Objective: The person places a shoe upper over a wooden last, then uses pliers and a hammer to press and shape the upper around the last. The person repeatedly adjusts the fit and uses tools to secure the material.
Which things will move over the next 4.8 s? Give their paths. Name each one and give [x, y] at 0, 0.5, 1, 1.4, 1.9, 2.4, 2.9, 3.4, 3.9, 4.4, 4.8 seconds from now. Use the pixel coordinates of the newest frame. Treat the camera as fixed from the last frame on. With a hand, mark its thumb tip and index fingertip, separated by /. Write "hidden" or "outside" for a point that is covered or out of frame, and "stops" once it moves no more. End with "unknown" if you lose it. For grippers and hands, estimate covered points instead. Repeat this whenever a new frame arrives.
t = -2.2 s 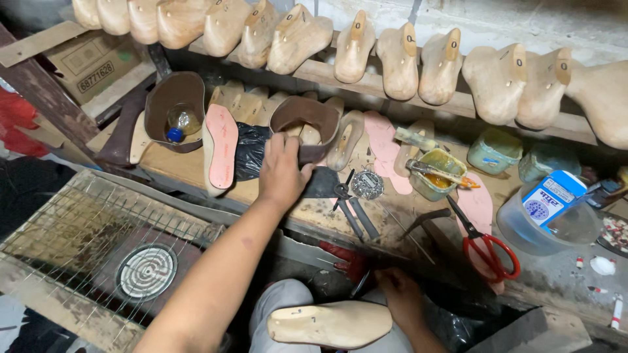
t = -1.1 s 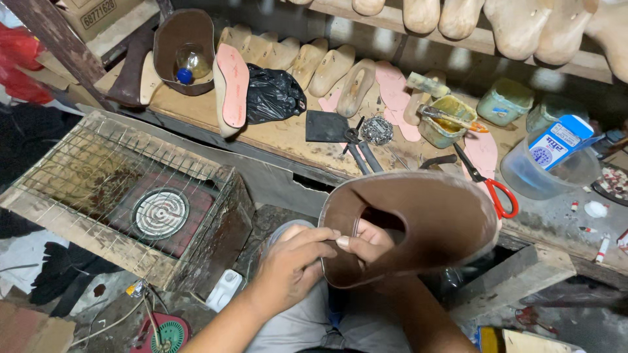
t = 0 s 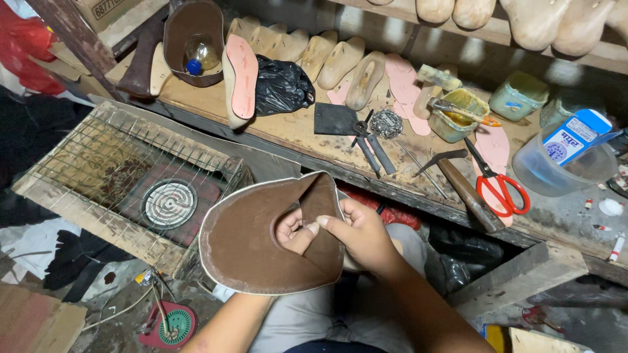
brown leather shoe upper: [270, 235] [296, 228] [272, 262] [312, 279] [306, 275] [264, 246] [309, 239] [291, 231] [294, 223] [289, 225] [302, 281]
left hand: [316, 227]/[320, 207] [316, 242]/[313, 202] [319, 231]/[318, 215] [310, 216]/[313, 212] [309, 210]/[309, 204] [319, 225]/[324, 202] [320, 245]/[322, 217] [323, 231]/[328, 205] [325, 241]/[335, 212] [318, 233]/[322, 211] [321, 230]/[330, 224]
right hand: [324, 223]/[319, 215] [328, 221]/[320, 216] [327, 227]/[321, 220] [322, 228]/[326, 221] [324, 234]/[326, 226] [325, 218]/[322, 210] [334, 214]/[328, 214] [335, 214]/[325, 207] [335, 220]/[323, 207] [340, 210]/[327, 201] [328, 223]/[327, 209]

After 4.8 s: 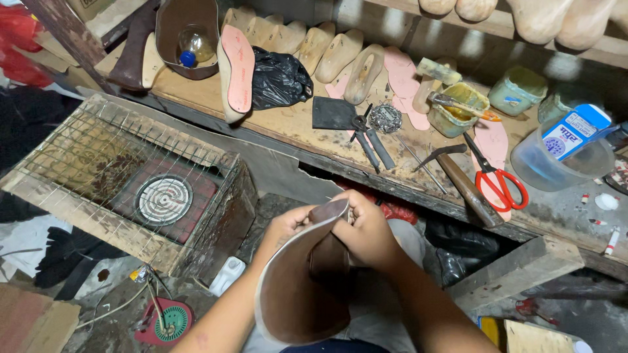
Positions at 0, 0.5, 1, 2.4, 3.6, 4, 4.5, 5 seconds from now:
brown leather shoe upper: [302, 277] [306, 279] [319, 277] [330, 230] [360, 250] [332, 238] [348, 242] [376, 246]
wooden shoe last with pink insole: [352, 253] [352, 253] [352, 253] [352, 253] [332, 254] [331, 271] [330, 227] [349, 236]
left hand: [322, 225]/[330, 219] [317, 216]/[319, 208] [317, 223]/[314, 205] [265, 224]/[255, 220] [291, 252]/[283, 232] [277, 293]/[261, 228] [285, 219]/[296, 228] [307, 227]/[312, 222]
right hand: [329, 218]/[327, 204] [325, 222]/[324, 217] [329, 221]/[326, 211] [383, 230]/[373, 233] [403, 247]/[401, 248] [426, 242]/[427, 233] [400, 214]/[399, 219] [421, 235]/[419, 238]

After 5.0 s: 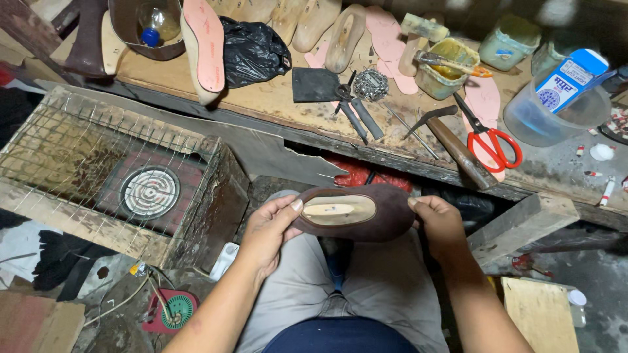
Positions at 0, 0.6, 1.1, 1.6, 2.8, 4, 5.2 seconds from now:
brown leather shoe upper: [368, 218] [370, 215] [371, 217] [363, 230] [242, 166] [266, 184] [257, 176]
wooden shoe last with pink insole: [339, 210] [338, 208] [339, 210] [365, 275] [248, 166] [268, 186] [253, 180]
left hand: [295, 205]/[301, 199] [292, 202]/[301, 198] [297, 209]/[296, 205] [320, 266]/[337, 271] [188, 109]/[196, 113] [227, 130]/[234, 131] [207, 139]/[217, 136]
right hand: [413, 202]/[411, 206] [413, 202]/[411, 206] [413, 203]/[410, 206] [381, 163]/[379, 165] [314, 194]/[295, 199] [317, 200]/[298, 204] [314, 215]/[311, 214]

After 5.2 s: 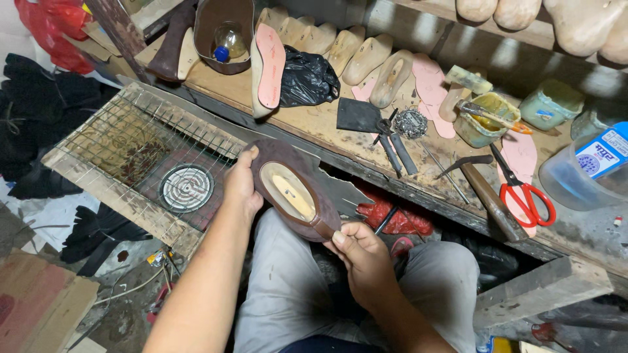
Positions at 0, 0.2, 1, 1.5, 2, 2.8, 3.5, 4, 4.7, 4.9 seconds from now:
brown leather shoe upper: [292, 189] [297, 188] [309, 201] [320, 212] [340, 261] [301, 216] [299, 217] [299, 210] [298, 202] [299, 203]
wooden shoe last with pink insole: [289, 192] [293, 190] [309, 187] [320, 224] [339, 291] [299, 194] [303, 201] [286, 188] [282, 198] [285, 198]
left hand: [254, 149]/[262, 148] [258, 151]/[268, 148] [296, 141]/[298, 147] [313, 154]/[317, 155] [347, 202]/[350, 206] [293, 155]/[301, 162] [281, 167]/[287, 172] [277, 167]/[293, 170] [258, 163]/[273, 162] [259, 165]/[275, 164]
right hand: [340, 235]/[338, 234] [348, 234]/[345, 230] [326, 246]/[336, 224] [357, 201]/[352, 191] [352, 187]/[350, 192] [324, 256]/[333, 225] [321, 233]/[332, 224] [325, 244]/[318, 246] [338, 240]/[337, 232] [339, 240]/[340, 235]

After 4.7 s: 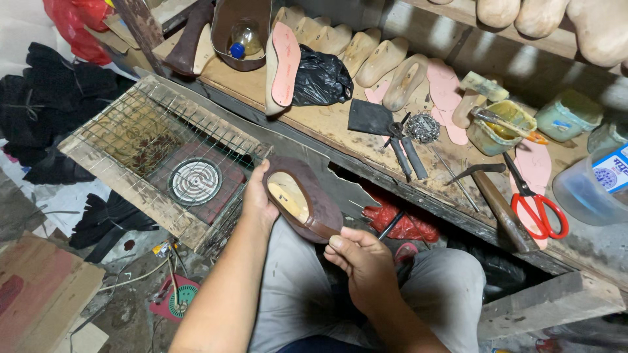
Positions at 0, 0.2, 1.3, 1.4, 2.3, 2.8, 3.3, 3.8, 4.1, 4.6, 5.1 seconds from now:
brown leather shoe upper: [304, 201] [305, 202] [308, 206] [307, 206] [308, 221] [313, 226] [312, 225] [311, 214] [311, 216] [314, 235] [338, 260]
wooden shoe last with pink insole: [289, 196] [291, 197] [293, 200] [291, 199] [300, 196] [306, 204] [304, 202] [302, 194] [300, 198] [306, 241] [336, 288]
left hand: [266, 160]/[281, 160] [268, 162]/[283, 162] [268, 170]/[283, 169] [267, 173]/[281, 171] [294, 176]/[305, 180] [300, 175]/[306, 181] [298, 174]/[306, 180] [291, 171]/[300, 174] [289, 172]/[298, 176] [299, 183]/[304, 183] [348, 210]/[346, 207]
right hand: [343, 241]/[342, 233] [344, 241]/[345, 236] [340, 239]/[343, 231] [335, 242]/[339, 231] [350, 234]/[327, 238] [345, 233]/[327, 232] [350, 229]/[327, 230] [346, 239]/[336, 240] [343, 236]/[332, 244] [333, 234]/[321, 241] [354, 199]/[348, 196]

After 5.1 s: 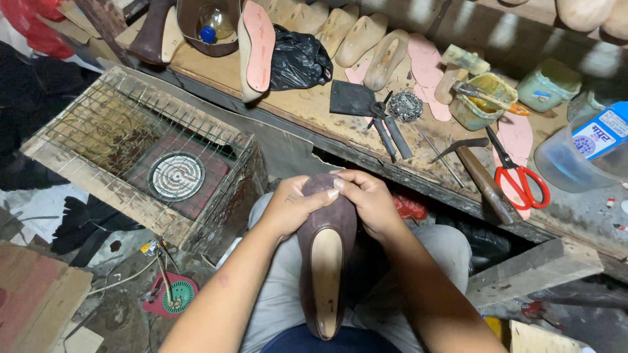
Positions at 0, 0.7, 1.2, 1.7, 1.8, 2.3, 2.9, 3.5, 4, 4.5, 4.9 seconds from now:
brown leather shoe upper: [327, 245] [326, 243] [309, 181] [332, 213] [325, 220] [319, 224] [310, 213] [285, 181] [288, 180] [304, 190] [317, 208]
wooden shoe last with pink insole: [327, 273] [328, 273] [321, 211] [321, 206] [322, 213] [317, 221] [308, 214] [284, 182] [287, 182] [302, 192] [312, 209]
metal lasting pliers: [387, 126] [387, 126] [387, 126] [387, 126] [387, 126] [387, 126] [387, 126] [382, 119] [381, 121] [365, 131] [330, 146]
left hand: [333, 195]/[332, 191] [336, 193]/[332, 186] [329, 182]/[307, 156] [338, 213]/[305, 175] [334, 211]/[309, 159] [331, 212]/[320, 169] [317, 188]/[325, 174] [284, 154]/[287, 141] [286, 151]/[285, 133] [309, 169]/[306, 153] [323, 197]/[322, 173]
right hand: [340, 183]/[333, 180] [343, 175]/[350, 156] [347, 170]/[337, 152] [344, 194]/[349, 158] [341, 202]/[342, 165] [334, 174]/[331, 171] [330, 184]/[325, 164] [387, 131]/[396, 121] [398, 125]/[404, 120] [359, 156]/[348, 136] [329, 165]/[327, 147]

